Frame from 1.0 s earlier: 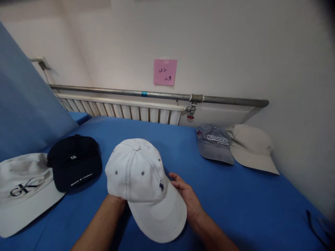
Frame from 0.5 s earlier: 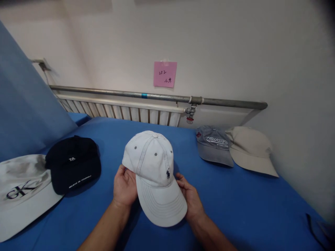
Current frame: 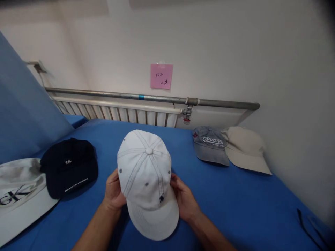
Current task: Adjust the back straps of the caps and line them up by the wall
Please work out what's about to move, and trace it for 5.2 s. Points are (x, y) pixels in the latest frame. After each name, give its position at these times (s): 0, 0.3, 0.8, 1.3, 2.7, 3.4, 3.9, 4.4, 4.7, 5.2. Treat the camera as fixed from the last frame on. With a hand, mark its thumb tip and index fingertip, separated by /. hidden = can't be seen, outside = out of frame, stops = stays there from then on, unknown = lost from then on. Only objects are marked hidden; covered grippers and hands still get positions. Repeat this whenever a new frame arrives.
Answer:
white cap with polo logo: (147, 181) (151, 190) (154, 190) (156, 190) (154, 198) (152, 197) (142, 175) (145, 172) (150, 168) (156, 161)
left hand: (127, 169)/(133, 167) (130, 159)/(138, 157) (132, 161)/(137, 158) (135, 162)/(141, 159) (145, 174)/(152, 168) (140, 170)/(146, 165) (127, 163)/(131, 155) (127, 161)/(131, 155) (130, 163)/(135, 161) (140, 165)/(147, 164)
right hand: (169, 181)/(168, 176) (169, 175)/(162, 177) (169, 174)/(162, 175) (172, 173)/(165, 174) (182, 169)/(175, 169) (180, 170)/(174, 170) (169, 179)/(164, 175) (169, 185)/(162, 174) (171, 182)/(166, 172) (172, 178)/(169, 168)

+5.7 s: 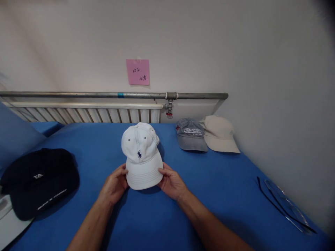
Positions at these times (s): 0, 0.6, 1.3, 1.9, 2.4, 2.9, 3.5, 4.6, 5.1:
white cap with polo logo: (142, 155) (144, 151) (138, 148) (151, 141) (162, 128) (163, 129) stops
left hand: (130, 171)/(133, 162) (133, 175)/(132, 165) (132, 172)/(130, 162) (140, 171)/(136, 160) (141, 171)/(136, 162) (142, 169)/(136, 161) (140, 170)/(136, 162) (127, 171)/(125, 164) (82, 197)/(79, 193)
right hand: (158, 169)/(155, 160) (159, 165)/(158, 159) (156, 170)/(156, 168) (162, 161)/(162, 158) (167, 142)/(171, 143) unknown

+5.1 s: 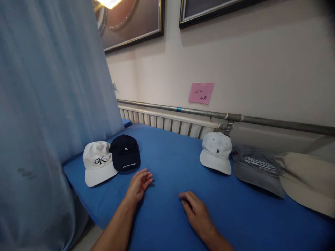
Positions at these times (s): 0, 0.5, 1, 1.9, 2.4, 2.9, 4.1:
dark navy cap: (125, 153) (125, 153) (127, 148) (157, 151) (204, 195) (180, 208) (182, 195)
left hand: (147, 172)/(146, 169) (128, 167)/(129, 168) (141, 155)/(141, 157) (173, 164)/(173, 170) (177, 171)/(176, 169) (174, 165)/(170, 161) (190, 189)/(193, 178)
right hand: (183, 199)/(178, 200) (185, 200)/(179, 201) (186, 197)/(179, 196) (191, 181)/(188, 181) unknown

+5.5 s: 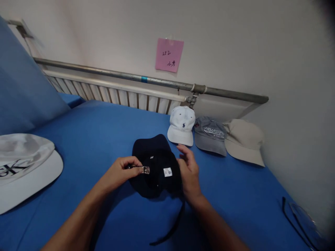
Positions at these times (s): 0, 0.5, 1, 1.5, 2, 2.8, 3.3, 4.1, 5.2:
left hand: (144, 168)/(141, 171) (146, 171)/(143, 174) (145, 171)/(143, 175) (145, 171)/(144, 176) (145, 171)/(143, 176) (143, 168)/(140, 173) (141, 163)/(139, 166) (137, 165)/(140, 164) (141, 170)/(143, 171)
right hand: (176, 156)/(175, 149) (148, 172)/(149, 178) (149, 172)/(149, 178) (148, 173)/(150, 179) (147, 174)/(149, 178) (150, 174)/(152, 180) (143, 227)/(144, 230) (164, 173)/(157, 177) (156, 172)/(155, 169)

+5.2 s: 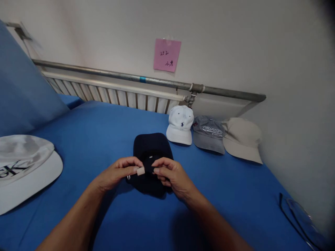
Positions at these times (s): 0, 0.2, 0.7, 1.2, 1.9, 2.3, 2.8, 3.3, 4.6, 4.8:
left hand: (140, 169)/(142, 169) (141, 170)/(143, 170) (142, 172)/(144, 173) (142, 172)/(145, 172) (143, 175)/(145, 175) (143, 176)/(143, 176) (147, 173)/(144, 176) (148, 173)/(144, 177) (145, 181)/(144, 179) (143, 185)/(138, 181)
right hand: (154, 170)/(154, 167) (154, 172)/(154, 168) (155, 174)/(153, 170) (155, 175)/(153, 172) (155, 177)/(153, 173) (154, 177)/(153, 173) (154, 178)/(154, 173) (153, 179)/(151, 172) (161, 196)/(157, 183) (165, 192)/(159, 182)

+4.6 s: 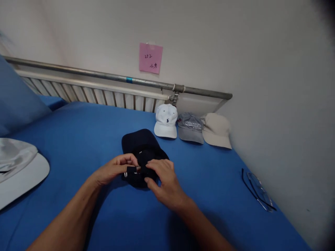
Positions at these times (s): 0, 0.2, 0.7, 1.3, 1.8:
left hand: (135, 167)/(135, 166) (133, 170)/(130, 168) (137, 171)/(134, 168) (140, 172)/(135, 170) (140, 174)/(135, 177)
right hand: (150, 177)/(146, 167) (153, 174)/(147, 167) (149, 176)/(145, 172) (144, 184)/(143, 170) (142, 181)/(141, 176)

